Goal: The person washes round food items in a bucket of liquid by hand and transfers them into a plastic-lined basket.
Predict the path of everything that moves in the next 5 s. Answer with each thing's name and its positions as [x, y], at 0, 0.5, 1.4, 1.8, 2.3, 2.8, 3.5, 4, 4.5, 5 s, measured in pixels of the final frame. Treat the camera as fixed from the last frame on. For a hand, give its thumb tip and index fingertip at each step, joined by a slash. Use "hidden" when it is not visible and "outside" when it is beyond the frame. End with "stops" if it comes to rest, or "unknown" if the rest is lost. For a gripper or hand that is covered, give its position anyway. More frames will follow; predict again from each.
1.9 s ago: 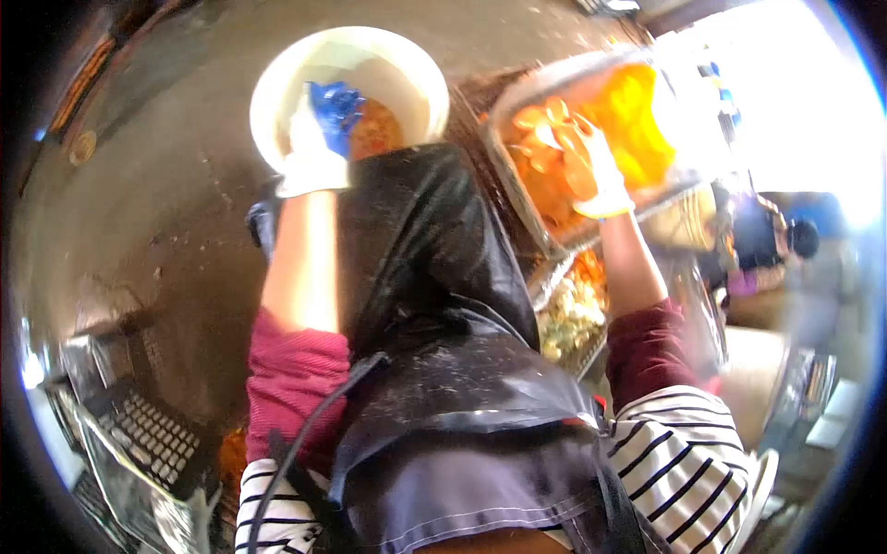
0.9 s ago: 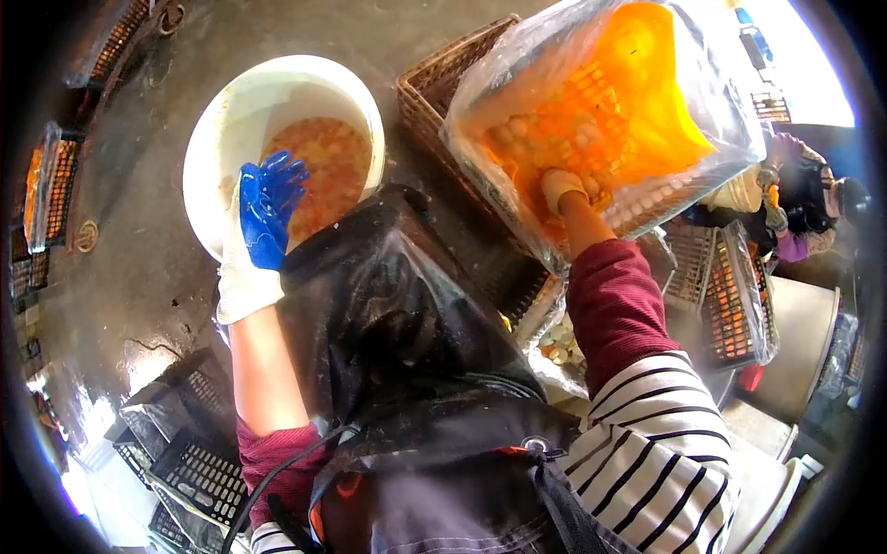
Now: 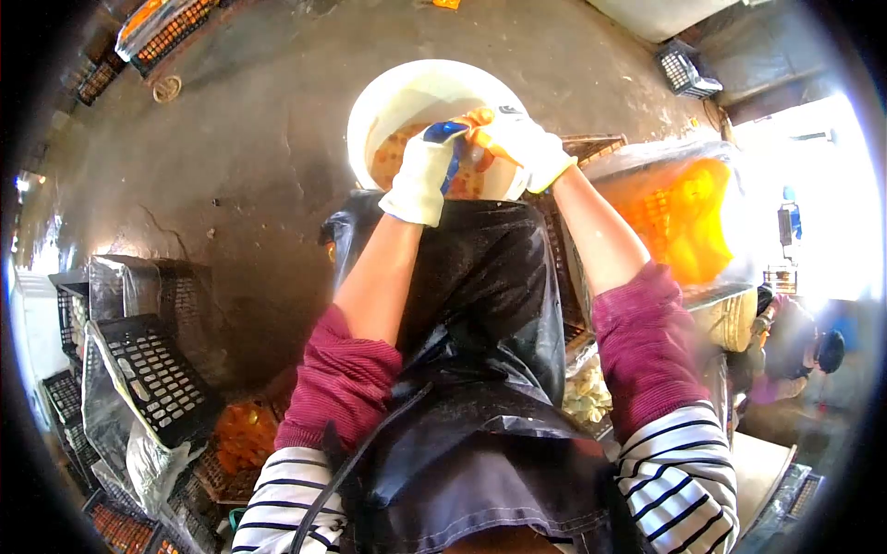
left hand: [461, 126]/[468, 127] [452, 116]/[458, 120] [460, 121]/[481, 137] [468, 120]/[479, 127] [427, 102]/[451, 106] [195, 217]/[221, 196] [137, 438]/[142, 419] [88, 425]/[99, 417] [77, 385]/[79, 368] [432, 93]/[452, 98]
right hand: [476, 132]/[468, 125] [481, 137]/[473, 122] [655, 329]/[657, 328] [630, 277]/[630, 274] [619, 264]/[619, 255] [624, 252]/[621, 240] [625, 277]/[626, 264] [593, 261]/[591, 248] [603, 254]/[601, 240] [598, 155]/[588, 146]

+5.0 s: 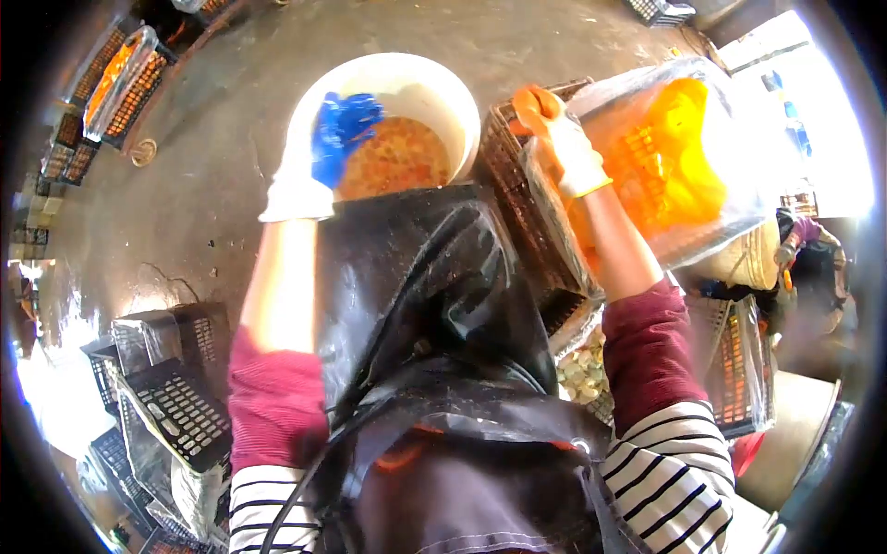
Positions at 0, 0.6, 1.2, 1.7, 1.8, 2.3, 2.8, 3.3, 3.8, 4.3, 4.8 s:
egg: [528, 116] [397, 115] [366, 125] [379, 124] [378, 123] [366, 117] [387, 117] [628, 231] hidden hidden hidden
left hand: [324, 103]/[351, 99] [390, 124]/[394, 103] [355, 127]/[370, 124] [355, 120]/[367, 116] [354, 119]/[368, 119] [341, 103]/[369, 112] [364, 117]/[377, 109] [346, 119]/[354, 116] [357, 119]/[368, 121] [374, 122]/[391, 128] [370, 120]/[387, 124]
right hand: [532, 106]/[523, 99] [398, 116]/[386, 102] [378, 113]/[376, 102] [374, 103]/[367, 104] [370, 101]/[362, 105] [363, 100]/[357, 95] [388, 101]/[394, 95] [644, 230]/[630, 230] [620, 268]/[620, 256] [591, 239]/[588, 222] [504, 123]/[497, 110]

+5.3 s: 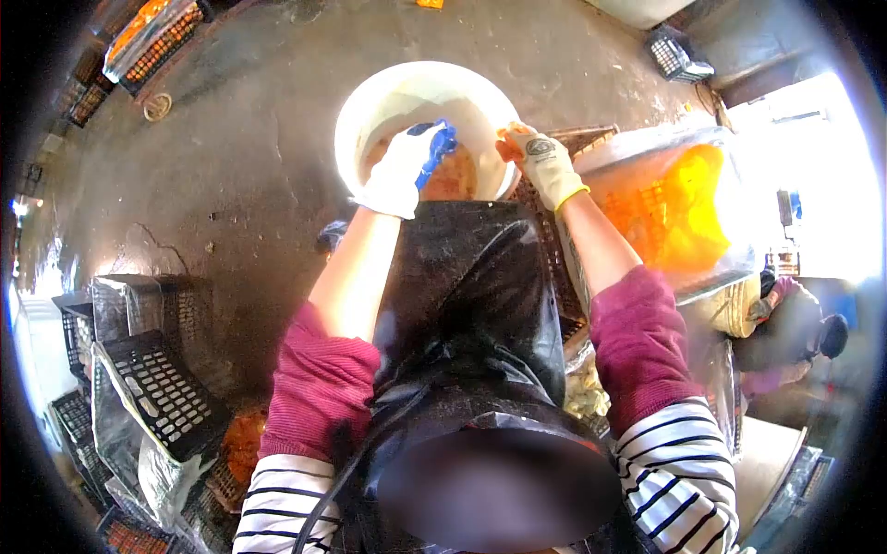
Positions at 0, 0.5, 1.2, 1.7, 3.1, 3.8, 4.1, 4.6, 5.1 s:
egg: [507, 144] [444, 127] [433, 131] [444, 130] hidden hidden hidden hidden hidden
left hand: [439, 133]/[451, 132] [442, 121]/[451, 107] [421, 116]/[434, 116] [415, 108]/[432, 115] [362, 112]/[350, 108] [344, 103]/[356, 95] [363, 111]/[353, 105] [360, 114]/[351, 123] [362, 118]/[349, 129]
right hand: [507, 129]/[501, 128] [463, 123]/[451, 111] [451, 123]/[435, 111] [445, 123]/[445, 109] [573, 209]/[573, 198] [470, 194]/[471, 192] [465, 150]/[456, 142] [639, 353]/[652, 341] [610, 245]/[609, 233]

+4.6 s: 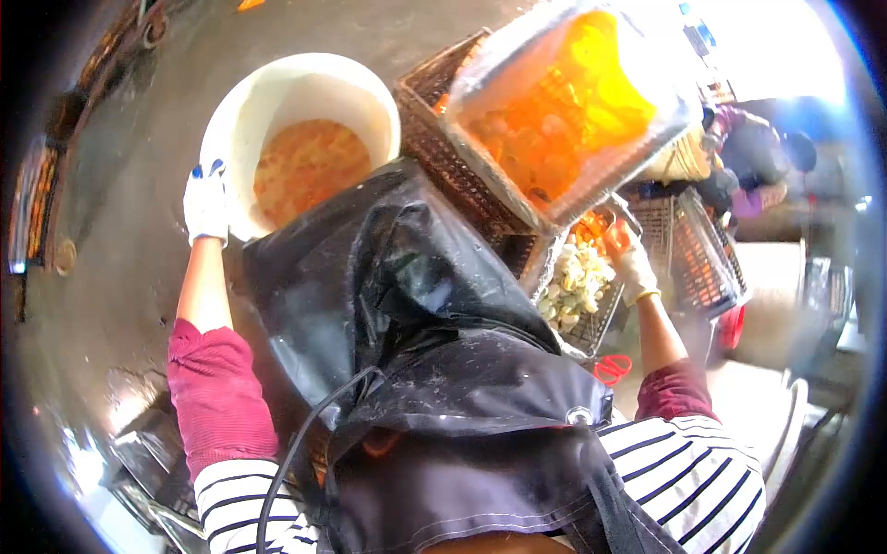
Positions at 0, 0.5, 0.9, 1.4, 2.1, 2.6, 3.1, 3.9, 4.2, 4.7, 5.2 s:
egg: hidden hidden hidden [492, 126] [323, 122] [303, 133] [288, 140] [277, 131] [378, 136] hidden hidden
left hand: [216, 163]/[216, 174] [221, 164]/[217, 181] [224, 163]/[219, 178] [220, 128]/[220, 131] [311, 124]/[317, 112] [284, 143]/[289, 140] [282, 134]/[290, 133] [237, 124]/[281, 112] [263, 123]/[317, 128] [283, 132]/[319, 134] [289, 133]/[309, 137]
right hand: [604, 243]/[612, 226] [527, 149]/[521, 138] [490, 149]/[489, 151] [496, 136]/[488, 134] [330, 109]/[319, 112] [308, 134]/[308, 121] [291, 142]/[283, 132] [293, 139]/[293, 121] [396, 111]/[368, 119] [597, 254]/[598, 248] [519, 166]/[512, 152]

